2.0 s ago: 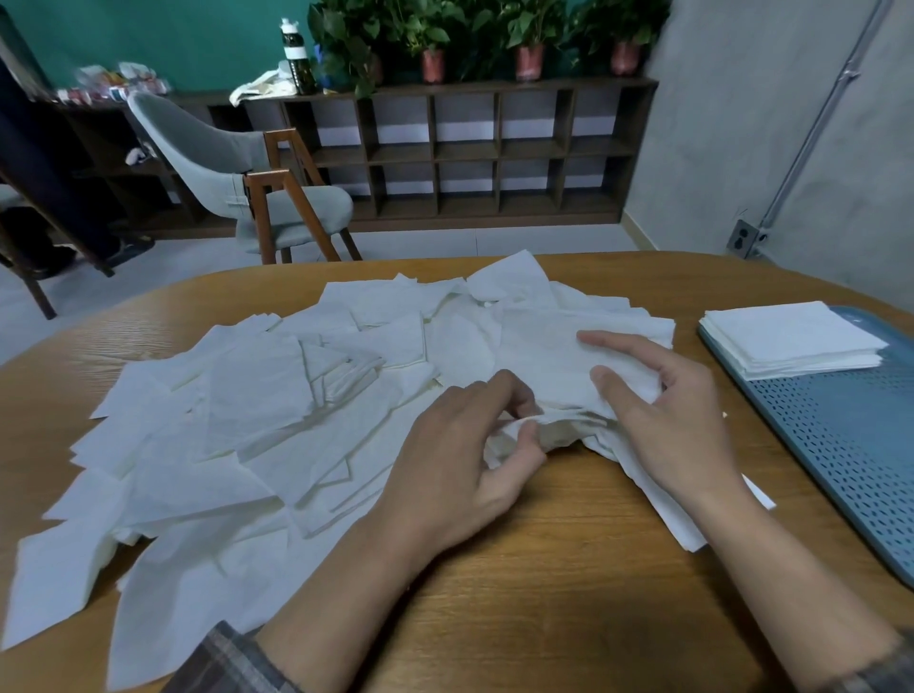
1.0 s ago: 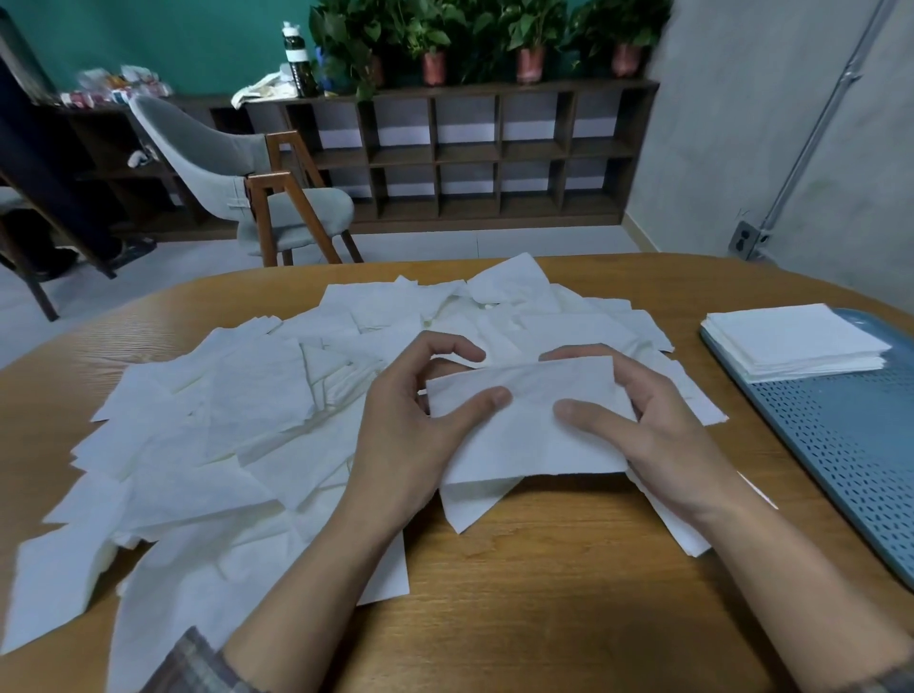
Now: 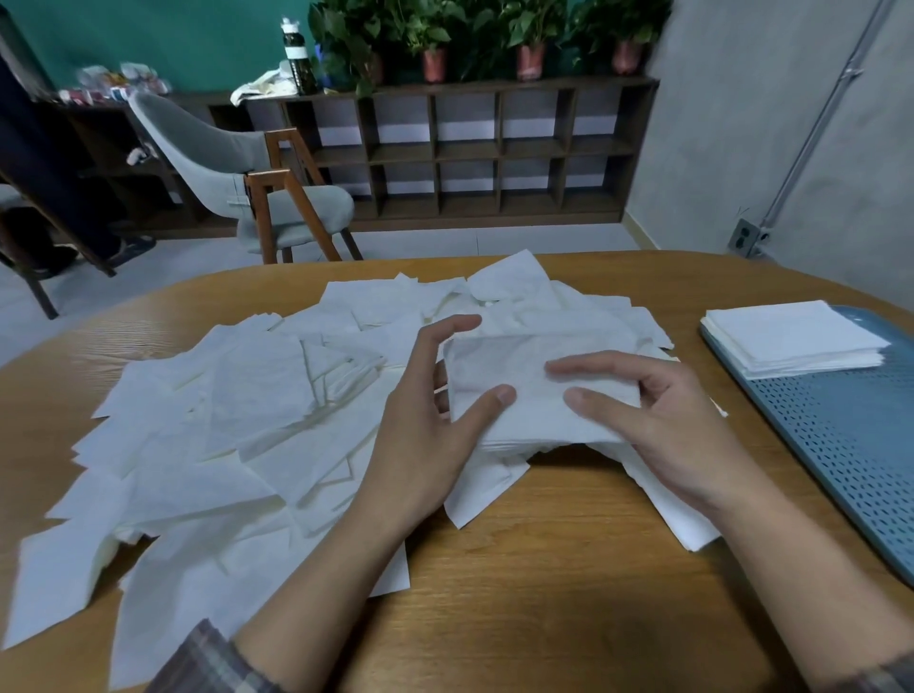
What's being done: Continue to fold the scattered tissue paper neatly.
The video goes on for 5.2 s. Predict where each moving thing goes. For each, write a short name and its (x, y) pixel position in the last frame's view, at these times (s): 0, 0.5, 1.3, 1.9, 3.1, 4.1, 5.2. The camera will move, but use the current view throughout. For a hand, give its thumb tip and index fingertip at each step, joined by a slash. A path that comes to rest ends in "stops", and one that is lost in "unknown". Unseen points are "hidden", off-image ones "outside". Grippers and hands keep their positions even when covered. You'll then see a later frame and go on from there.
stack of folded white tissues: (543, 389) (579, 359) (580, 359) (581, 359) (592, 361) (538, 414) (577, 359)
white tissue: hidden (528, 428) (536, 428) (537, 428) (553, 385) (533, 414) hidden
left hand: (513, 385)/(480, 322) (527, 446)/(522, 429) (531, 439)/(529, 441) (522, 423)/(526, 426) (530, 408)/(525, 393) (505, 386)/(494, 365) (517, 430)/(497, 382)
right hand: (565, 393)/(551, 369) (601, 367)/(586, 335) (600, 367)/(582, 339) (600, 367)/(582, 337) (591, 367)/(581, 381) (564, 373)/(550, 328) (599, 368)/(586, 340)

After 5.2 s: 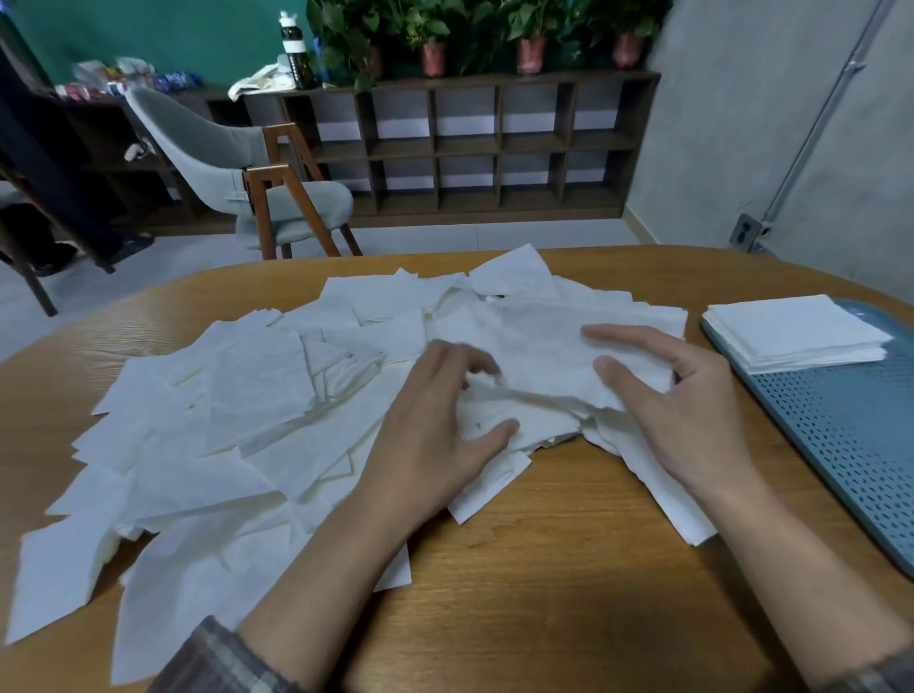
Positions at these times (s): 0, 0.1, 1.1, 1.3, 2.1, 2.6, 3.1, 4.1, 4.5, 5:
stack of folded white tissues: (578, 353) (589, 351) (580, 386) (592, 383) (539, 413) (550, 385) (621, 348) (634, 372) stops
white tissue: (521, 421) (526, 423) (528, 397) (535, 387) (534, 413) (549, 389) hidden hidden hidden hidden
white tissue: hidden hidden hidden hidden hidden hidden (687, 477) (674, 494) (647, 507) (647, 489)
left hand: (518, 425)/(497, 377) (527, 452)/(511, 421) (507, 369)/(500, 374) (556, 420)/(522, 353) (507, 389)/(514, 381) (519, 381)/(475, 307) (564, 408)/(553, 360) (625, 451)/(642, 433) (676, 575)/(644, 495) (643, 477)/(646, 477)
right hand: (600, 362)/(587, 334) (606, 357)/(592, 330) (557, 412)/(542, 375) (573, 374)/(575, 388) (552, 391)/(542, 346) (592, 364)/(624, 260) (638, 352)/(624, 321) (660, 378)/(644, 353) stops

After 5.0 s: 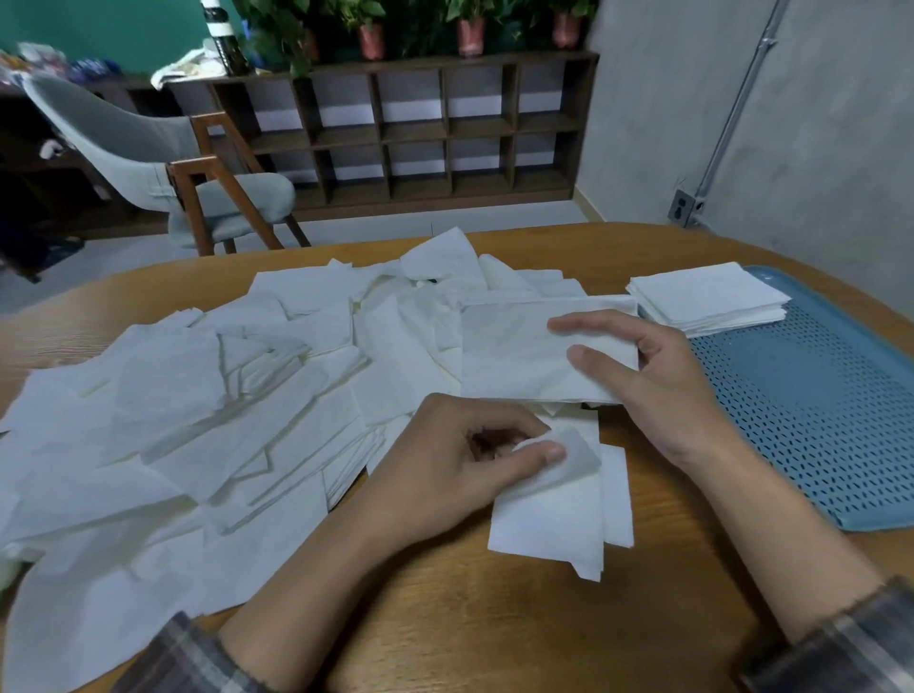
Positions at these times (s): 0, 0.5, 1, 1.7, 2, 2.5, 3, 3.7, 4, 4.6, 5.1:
stack of folded white tissues: (546, 350) (545, 351) (539, 334) (520, 370) (516, 376) (522, 376) (530, 363) (542, 355) (543, 356) (533, 340) (519, 374)
white tissue: (550, 457) (534, 448) (528, 392) (519, 371) (514, 375) (520, 376) hidden hidden hidden hidden hidden
white tissue: (548, 517) (548, 517) (548, 517) (548, 517) (548, 517) (548, 517) (548, 517) (556, 486) (539, 490) (523, 420) (510, 393)
left hand: (550, 446)/(555, 446) (523, 460)/(530, 465) (504, 373)/(477, 373) (495, 362)/(488, 336) (494, 367)/(487, 349) (507, 370)/(508, 358) (510, 363)/(459, 293) (626, 514)/(580, 453) (571, 480)/(554, 466) (506, 380)/(514, 382) (496, 368)/(482, 335)
right hand: (573, 352)/(555, 328) (571, 357)/(551, 328) (591, 315)/(544, 330) (543, 367)/(550, 282) (546, 372)/(545, 291) (540, 365)/(558, 268) (546, 358)/(590, 254) (562, 356)/(545, 326) (563, 357)/(546, 327) (556, 351)/(534, 361) (534, 374)/(531, 316)

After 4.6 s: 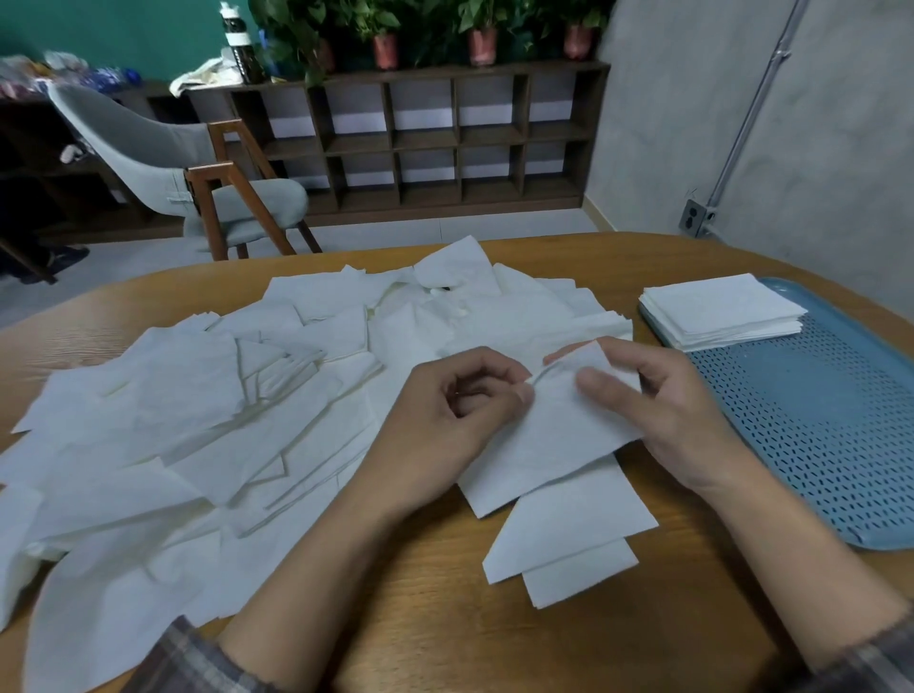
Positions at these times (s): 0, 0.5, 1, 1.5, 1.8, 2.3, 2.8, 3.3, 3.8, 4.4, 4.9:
stack of folded white tissues: (550, 350) (536, 384) (545, 393) (544, 389) (547, 379) (548, 379) (544, 370) (547, 374) (532, 405) (538, 388) (547, 384)
white tissue: (546, 432) (535, 405) (547, 397) hidden hidden hidden hidden hidden hidden hidden hidden
white tissue: (571, 520) (571, 520) (571, 520) (571, 520) (585, 505) (586, 491) (551, 451) (539, 410) (531, 405) hidden hidden
white tissue: (580, 572) (580, 572) (580, 572) (580, 572) (580, 572) (580, 572) (580, 572) (580, 572) (580, 572) (580, 572) (573, 520)
left hand: (523, 390)/(531, 392) (512, 377)/(499, 344) (506, 349)/(492, 317) (513, 375)/(497, 326) (603, 551)/(590, 488) (575, 510)/(575, 504) (521, 425)/(535, 425) (508, 370)/(502, 355) (500, 364)/(490, 349) (512, 371)/(489, 314) (594, 571)/(588, 521)
right hand: (574, 362)/(550, 372) (551, 384)/(548, 326) (589, 359)/(615, 255) (566, 386)/(552, 365) (571, 379)/(553, 357) (570, 380)/(552, 359) (609, 341)/(552, 366) (575, 367)/(557, 343) (560, 378)/(555, 307) (568, 396)/(556, 365) (569, 385)/(549, 360)

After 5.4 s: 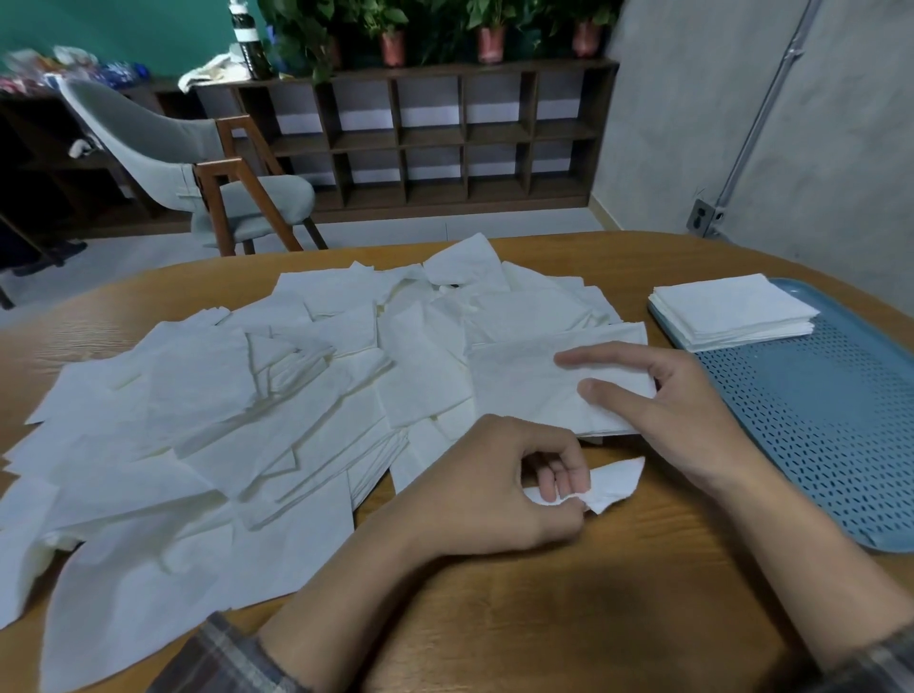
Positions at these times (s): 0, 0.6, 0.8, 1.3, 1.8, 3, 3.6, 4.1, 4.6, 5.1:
stack of folded white tissues: (560, 381) (582, 369) (576, 360) (545, 412) (557, 386) (647, 288) (639, 277) (562, 300) (537, 334) (547, 359)
white tissue: (588, 489) (546, 482) (558, 436) (543, 421) (552, 386) hidden hidden hidden hidden hidden
white tissue: hidden hidden hidden hidden hidden (515, 372) (528, 375) (502, 399) (468, 385) (476, 391)
left hand: (573, 508)/(579, 499) (540, 387)/(544, 397) (553, 409)/(540, 365) (535, 391)/(519, 356) (531, 355)/(506, 310) (527, 377)/(524, 347) (523, 365)/(527, 367) (488, 383)/(514, 377) (424, 351)/(444, 335) (466, 385)/(457, 339)
right hand: (580, 386)/(560, 364) (570, 400)/(562, 393) (588, 367)/(580, 364) (568, 407)/(546, 351) (585, 363)/(623, 265) (656, 297)/(657, 260) (653, 283)/(649, 248) (580, 307)/(563, 274) (500, 359)/(494, 339) (517, 339)/(507, 340)

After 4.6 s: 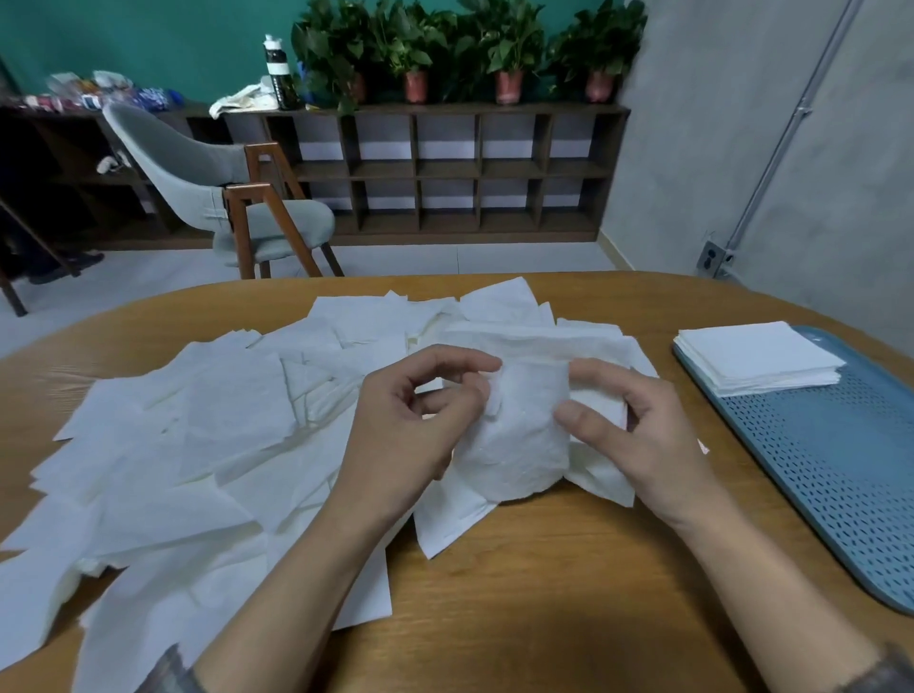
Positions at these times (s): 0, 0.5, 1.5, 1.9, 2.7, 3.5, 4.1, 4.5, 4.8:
stack of folded white tissues: (586, 379) (590, 402) (578, 419) (580, 418) (538, 429) (525, 421) (527, 406) stops
white tissue: (514, 426) (518, 430) (507, 424) (510, 423) (526, 423) (522, 407) (527, 401) hidden hidden
left hand: (469, 388)/(491, 375) (509, 424)/(500, 377) (494, 412)/(497, 417) (477, 408)/(475, 406) (492, 411)/(491, 351) (490, 403)/(475, 349) (513, 401)/(443, 293) (494, 411)/(510, 383) (512, 437)/(510, 381)
right hand: (551, 402)/(539, 380) (562, 381)/(548, 381) (556, 394)/(542, 387) (561, 398)/(542, 388) (525, 429)/(530, 389) (546, 394)/(543, 333) (556, 378)/(594, 299) (551, 402)/(547, 337) (544, 431)/(536, 364)

